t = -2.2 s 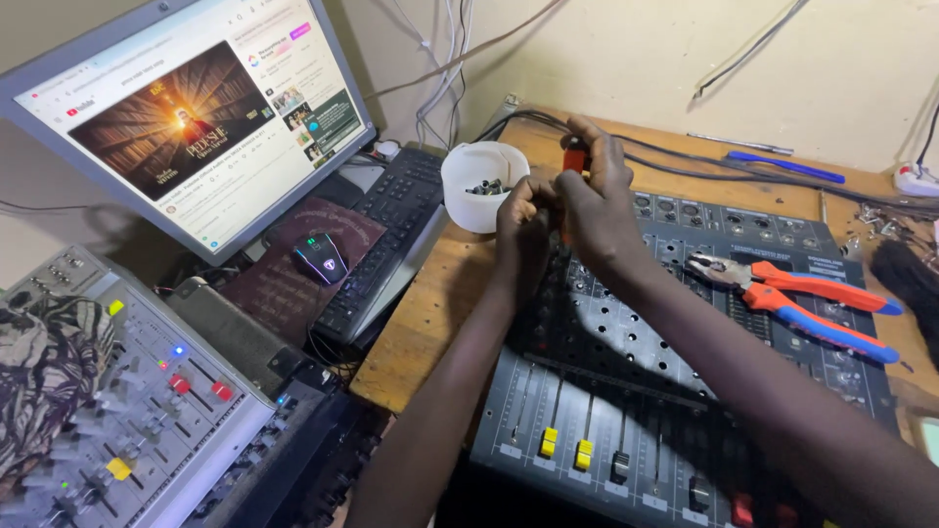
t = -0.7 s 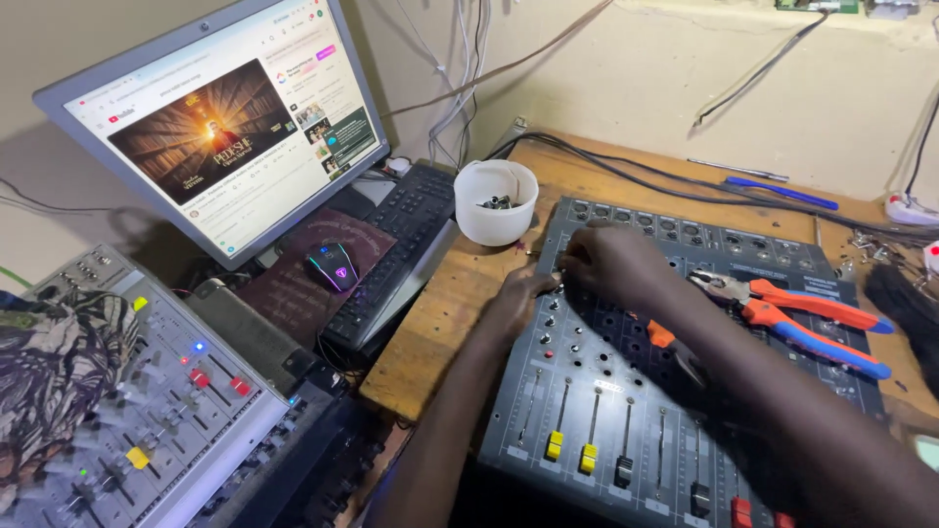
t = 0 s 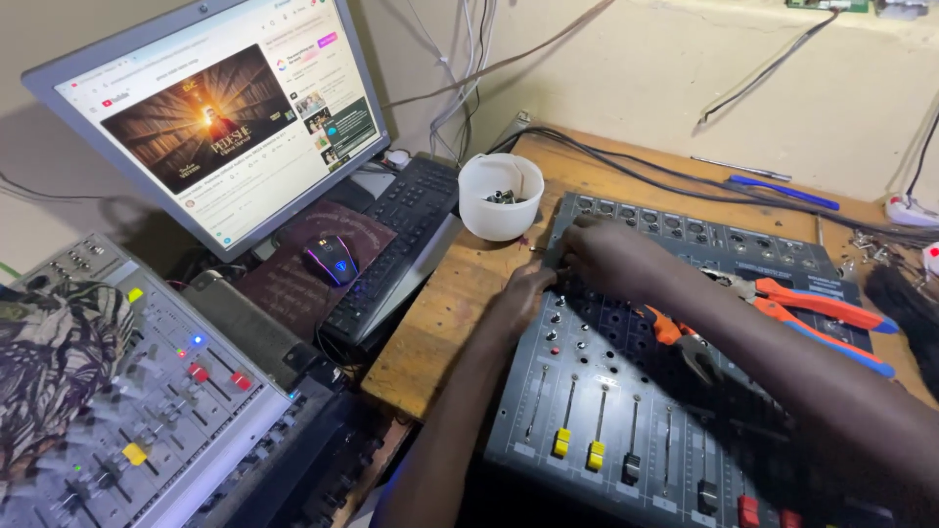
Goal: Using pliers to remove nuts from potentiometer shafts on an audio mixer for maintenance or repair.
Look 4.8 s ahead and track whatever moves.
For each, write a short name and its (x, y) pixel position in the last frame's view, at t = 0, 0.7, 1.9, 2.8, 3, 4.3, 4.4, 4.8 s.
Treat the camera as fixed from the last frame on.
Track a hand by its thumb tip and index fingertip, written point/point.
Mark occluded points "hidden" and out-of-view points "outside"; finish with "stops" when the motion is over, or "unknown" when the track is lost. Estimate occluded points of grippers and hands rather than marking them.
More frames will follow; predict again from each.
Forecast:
orange and black pliers: (671, 333) (671, 333) (668, 334) (614, 209) (608, 215) (603, 217) (607, 218) (596, 208)
left hand: (555, 278)/(563, 269) (544, 285)/(548, 278) (573, 277)/(576, 277) (556, 275)/(559, 273) (565, 273)/(569, 274) (562, 272)/(563, 272) (558, 275)/(557, 279) (551, 275)/(550, 287)
right hand: (567, 265)/(570, 257) (570, 270)/(573, 258) (619, 301)/(644, 260) (622, 182)/(641, 157) (605, 185)/(638, 153) (610, 151)/(598, 143) (634, 148)/(618, 141) (621, 145)/(629, 129)

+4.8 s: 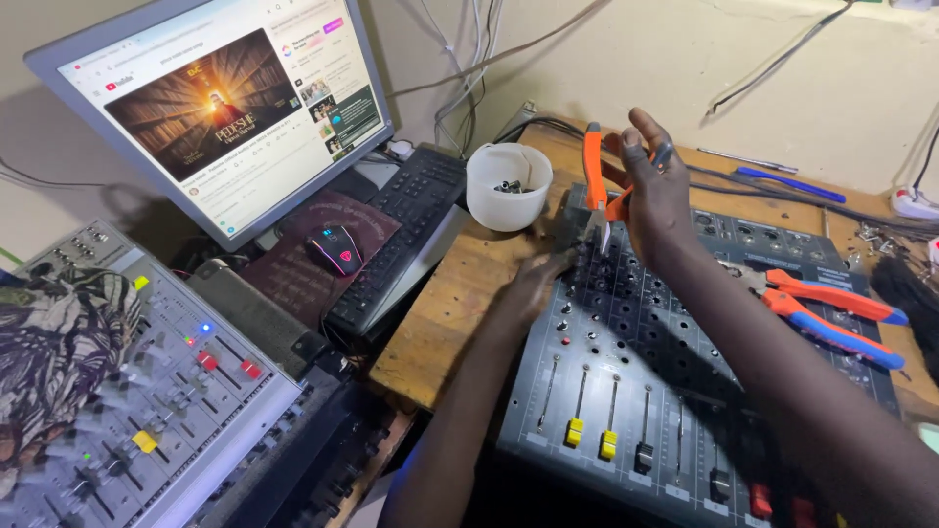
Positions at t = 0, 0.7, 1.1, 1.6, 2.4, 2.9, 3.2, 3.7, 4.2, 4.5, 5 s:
orange and black pliers: (605, 197) (612, 206) (606, 208) (615, 200) (591, 215) (636, 188) (614, 194) (605, 201) (592, 206) (592, 213) (610, 207)
left hand: (557, 264)/(555, 277) (583, 241)/(583, 242) (582, 237)/(585, 239) (587, 212)/(584, 219) (595, 237)/(597, 233) (582, 223)/(586, 230) (586, 229)/(590, 232) (594, 233)/(579, 240) (590, 225)/(596, 232) (573, 262)/(582, 264) (567, 238)/(571, 235)
right hand: (630, 133)/(637, 117) (632, 155)/(613, 128) (628, 157)/(613, 141) (612, 167)/(640, 133) (597, 203)/(575, 189) (660, 125)/(640, 114) (635, 136)/(636, 117) (605, 168)/(625, 124) (588, 177)/(602, 134) (604, 198)/(593, 176) (620, 145)/(611, 121)

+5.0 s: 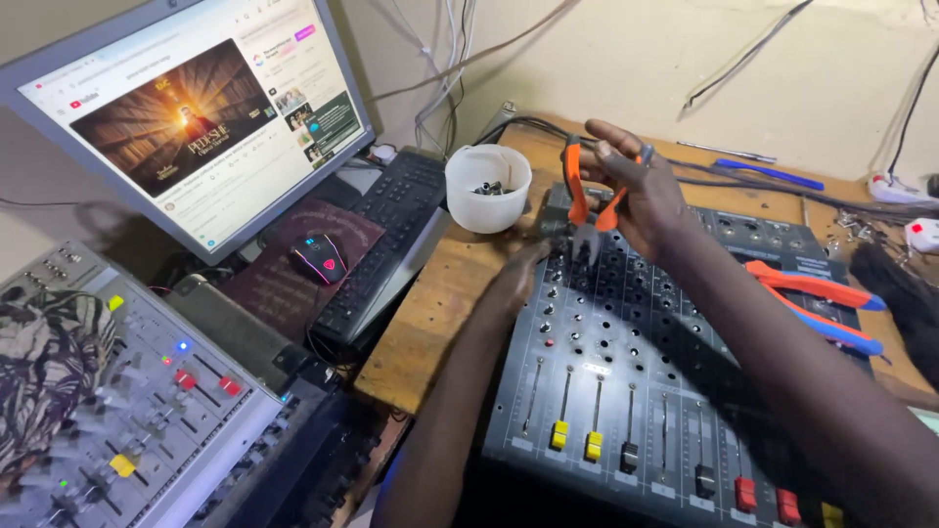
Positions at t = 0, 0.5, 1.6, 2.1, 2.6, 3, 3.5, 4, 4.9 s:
orange and black pliers: (591, 211) (585, 203) (598, 203) (585, 208) (574, 208) (607, 191) (671, 332) stops
left hand: (554, 240)/(558, 236) (557, 241)/(555, 247) (548, 216)/(569, 219) (560, 214)/(572, 219) (541, 226)/(552, 224) (544, 213)/(541, 225) (572, 249)/(575, 255) (542, 257)/(549, 259) (558, 251)/(534, 234)
right hand: (599, 149)/(590, 124) (631, 123)/(618, 109) (622, 161)/(596, 169) (593, 179)/(595, 157) (580, 226)/(570, 148) (613, 163)/(595, 113) (595, 276)/(601, 278) (555, 252)/(575, 254) (560, 258)/(558, 251)

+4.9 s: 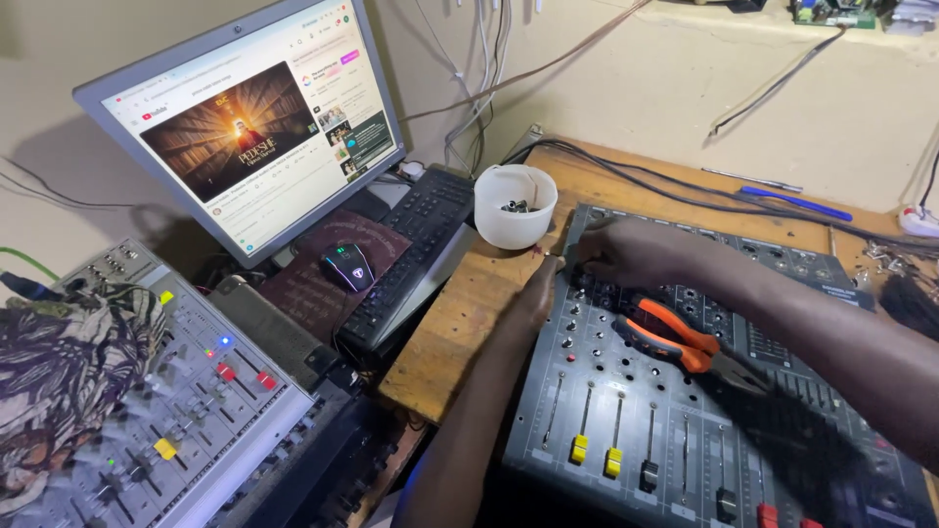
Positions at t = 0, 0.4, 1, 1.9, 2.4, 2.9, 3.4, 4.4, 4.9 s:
orange and blue pliers: (806, 311) (806, 311) (823, 286) (663, 216) (640, 215) (621, 214) (652, 197) (652, 197) (628, 213)
left hand: (581, 266)/(558, 251) (574, 261)/(593, 268) (691, 238)/(675, 218) (623, 191)/(624, 177) (612, 190)/(621, 179) (604, 188)/(612, 183) (639, 139)/(639, 176) (631, 151)/(636, 157) (611, 163)/(616, 167)
right hand: (585, 273)/(583, 265) (685, 247)/(681, 207) (786, 313)/(780, 251) (665, 175)/(666, 161) (640, 184)/(637, 170) (629, 187)/(626, 169) (645, 154)/(640, 145) (641, 143)/(639, 146) (626, 171)/(621, 172)

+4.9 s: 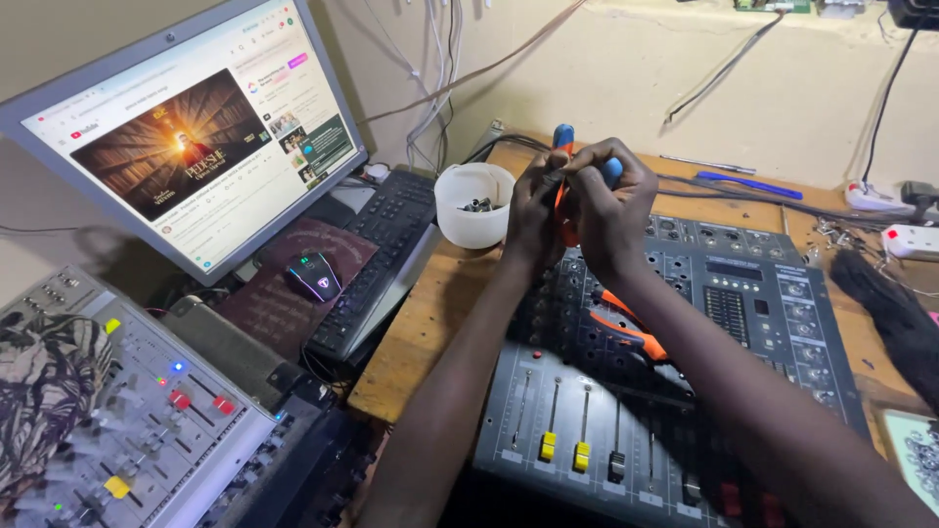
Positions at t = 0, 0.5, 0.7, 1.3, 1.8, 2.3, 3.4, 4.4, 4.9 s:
orange and blue pliers: (566, 216) (566, 217) (566, 220) (571, 213) (563, 212) (550, 192) (589, 200) (559, 215) (563, 217)
left hand: (563, 159)/(568, 163) (563, 161)/(570, 172) (562, 171)/(568, 178) (562, 196)/(554, 187) (556, 197)/(551, 183) (581, 221)/(549, 212) (608, 223)/(577, 205) (556, 194)/(546, 162) (557, 185)/(554, 154)
right hand: (572, 168)/(567, 170) (571, 174)/(564, 174) (570, 187)/(560, 186) (589, 155)/(576, 136) (578, 159)/(573, 155) (567, 133)/(551, 116) (595, 133)/(593, 137) (576, 164)/(599, 142) (580, 177)/(608, 160)

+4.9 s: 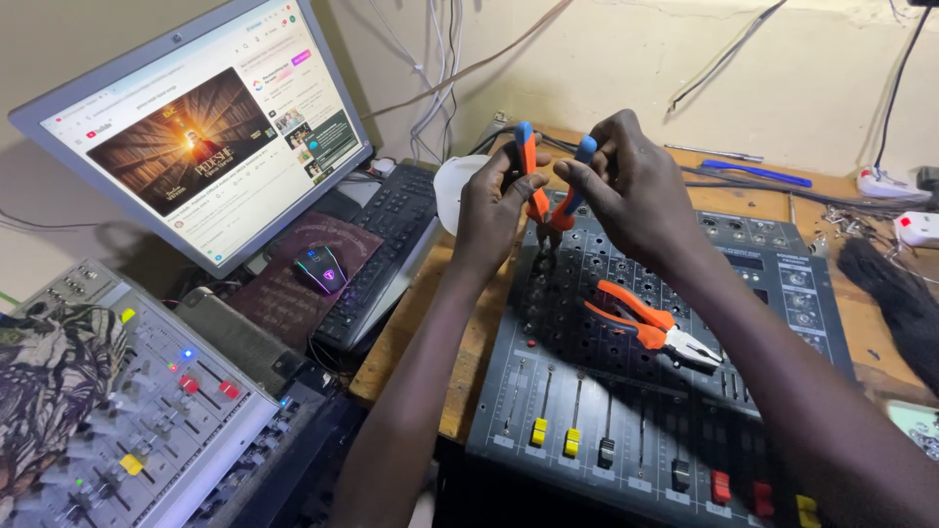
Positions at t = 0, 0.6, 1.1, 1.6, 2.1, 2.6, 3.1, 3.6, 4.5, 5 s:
left hand: (544, 175)/(542, 144) (545, 176)/(550, 147) (561, 181)/(556, 158) (552, 171)/(554, 148) (546, 171)/(555, 155) (540, 242)/(531, 236) (541, 246)/(514, 218) (560, 247)/(551, 194) (575, 223)/(542, 197) (571, 242)/(523, 171)
right hand: (564, 166)/(593, 148) (569, 166)/(601, 148) (594, 164)/(615, 144) (577, 170)/(610, 157) (553, 124)/(519, 97) (563, 145)/(526, 116) (571, 150)/(523, 123) (564, 132)/(526, 143) (594, 124)/(572, 119) (570, 112)/(551, 106)

